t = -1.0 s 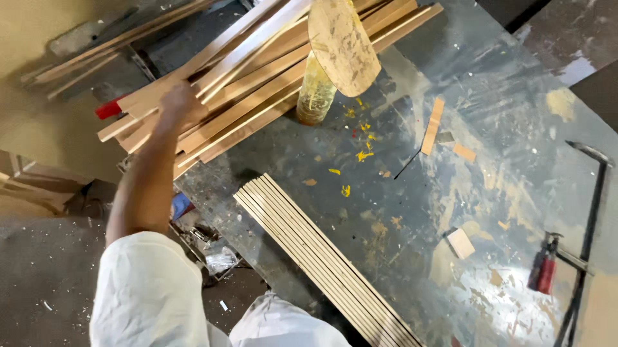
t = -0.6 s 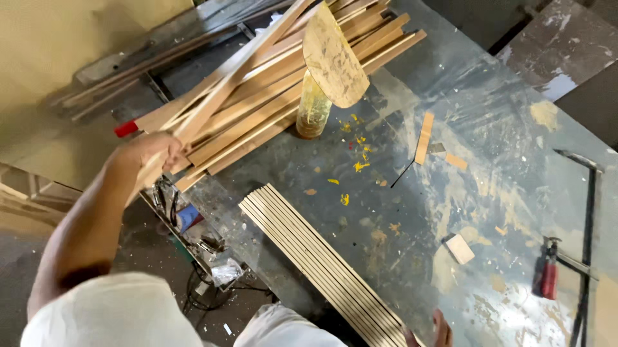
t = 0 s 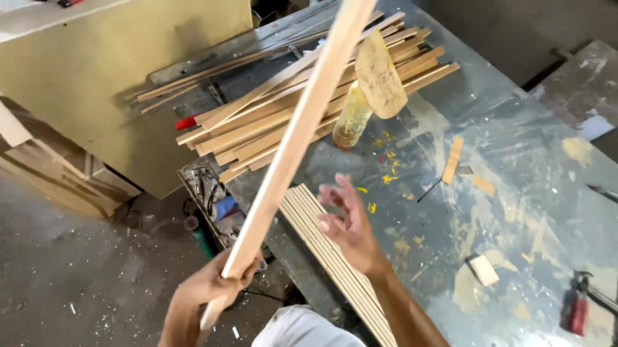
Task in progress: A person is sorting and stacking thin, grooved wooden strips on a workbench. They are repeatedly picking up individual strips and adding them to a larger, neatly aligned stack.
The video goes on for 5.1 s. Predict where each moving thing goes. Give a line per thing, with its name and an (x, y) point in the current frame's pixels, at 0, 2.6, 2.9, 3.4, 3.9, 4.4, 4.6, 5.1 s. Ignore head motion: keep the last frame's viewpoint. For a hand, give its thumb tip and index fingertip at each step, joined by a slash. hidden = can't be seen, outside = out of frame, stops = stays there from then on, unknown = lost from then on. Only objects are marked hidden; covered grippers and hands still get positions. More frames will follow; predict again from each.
pair of thin wooden strips: (297, 140) (422, 317) (406, 298) (391, 282) (410, 315) (416, 313) (410, 311) (407, 306)
left hand: (240, 288)/(257, 265) (326, 198)/(338, 190) (332, 217)/(340, 211) (335, 221)/(344, 217) (359, 244)/(359, 242) (359, 257)/(361, 249) (360, 259)/(360, 250) (361, 250)/(363, 237)
right hand: (321, 223)/(338, 179) outside (427, 334)/(435, 332) (426, 335)/(436, 324) outside outside outside outside

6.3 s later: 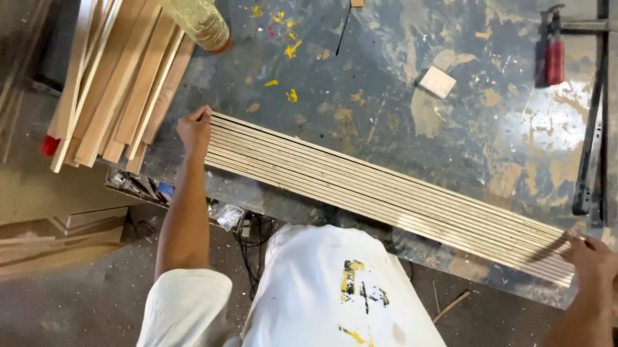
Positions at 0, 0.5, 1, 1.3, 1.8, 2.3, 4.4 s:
pair of thin wooden strips: (386, 173) (375, 169) (377, 171) (375, 171) (373, 170) (374, 169) hidden
left hand: (209, 111)/(207, 108) (212, 102)/(206, 104) (202, 116)/(202, 110) (202, 119)/(206, 113) (206, 118)/(205, 138) (203, 123)/(202, 140) (184, 111)/(179, 105)
right hand: (570, 233)/(589, 238) (580, 223)/(595, 232) (605, 239)/(588, 252) (600, 238)/(589, 250) (597, 240)/(577, 252) (596, 247)/(578, 255) unknown

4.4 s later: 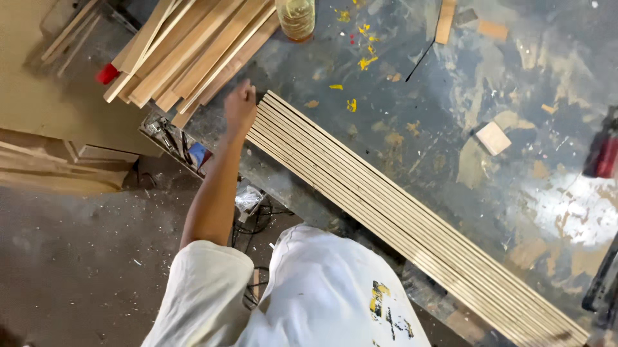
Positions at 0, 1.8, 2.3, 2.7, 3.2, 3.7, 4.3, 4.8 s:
pair of thin wooden strips: (241, 43) (253, 29) (254, 35) (256, 15) outside (483, 104) (458, 205) (434, 198)
left hand: (254, 89)/(250, 82) (233, 72)/(216, 58) (237, 72)/(218, 64) (225, 56)/(210, 61) (132, 34)/(123, 53) (317, 125)/(297, 115) (356, 144)/(348, 126) (352, 142)/(354, 131)

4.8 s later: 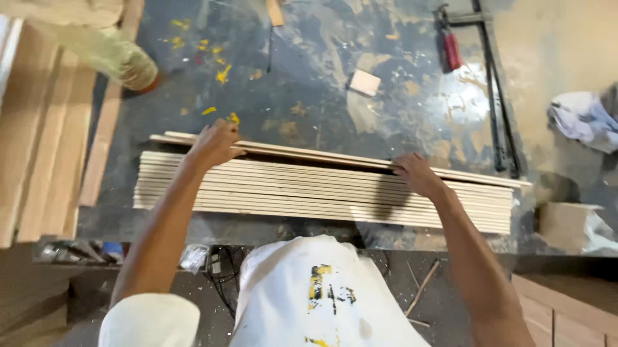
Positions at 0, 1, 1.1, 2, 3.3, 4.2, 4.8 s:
pair of thin wooden strips: (338, 159) (325, 166) (325, 166) (330, 160) hidden hidden hidden
thin wooden strip: hidden hidden hidden hidden (328, 148) (324, 163) (320, 161)
thin reddish wooden strip: (108, 111) (108, 111) (108, 111) (108, 111) (84, 112) (91, 124) (91, 124)
left hand: (242, 153)/(239, 142) (238, 151)/(234, 154) (233, 150)/(229, 154) (151, 145)/(147, 141) (90, 149)/(67, 142) (212, 170)/(201, 145) (271, 169)/(259, 144)
right hand: (394, 167)/(389, 162) (383, 167)/(377, 166) (382, 166)/(375, 166) (510, 174)/(510, 178) (478, 156)/(487, 149) (421, 198)/(430, 169) (414, 213)/(424, 166)

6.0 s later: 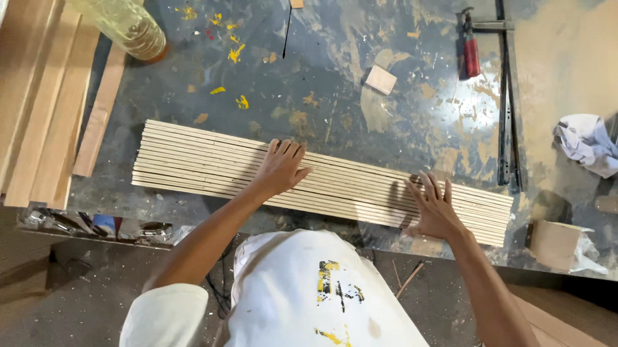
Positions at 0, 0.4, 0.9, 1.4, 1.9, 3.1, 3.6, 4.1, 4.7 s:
thin reddish wooden strip: (106, 94) (106, 94) (106, 94) (106, 94) (106, 94) outside (33, 45) (368, 147) (344, 155)
left hand: (312, 168)/(303, 148) (307, 161)/(303, 152) (294, 152)/(297, 152) (293, 153)/(301, 149) (286, 144)/(288, 140) (1, 149)/outside (25, 134)/(41, 138) (241, 133)/(240, 133) (230, 133)/(232, 131)
right hand: (398, 238)/(404, 181) (377, 208)/(389, 167) (399, 174)/(391, 172) (391, 175)/(390, 169) (375, 179)/(375, 174) (374, 181)/(377, 172) (379, 182)/(382, 171) (382, 179)/(388, 173) (385, 180)/(392, 174)

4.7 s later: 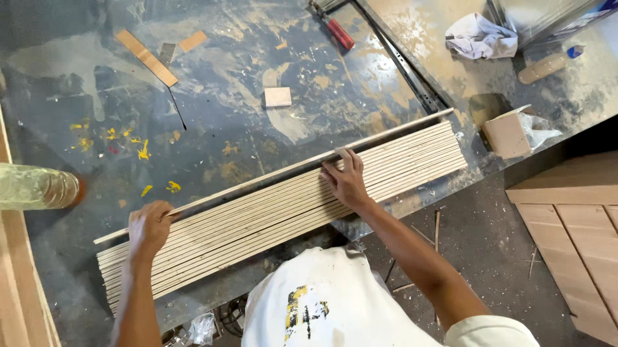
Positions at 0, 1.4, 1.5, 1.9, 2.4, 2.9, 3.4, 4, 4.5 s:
thin reddish wooden strip: (278, 173) (280, 178) (264, 187) hidden hidden hidden hidden hidden hidden
left hand: (172, 216)/(173, 213) (135, 222)/(143, 230) (105, 237)/(112, 236) (37, 293)/outside (18, 304)/outside (11, 301)/outside (41, 297)/(12, 297) (25, 312)/(22, 319) outside
right hand: (322, 173)/(325, 164) (317, 177)/(312, 165) (315, 178)/(310, 166) stops

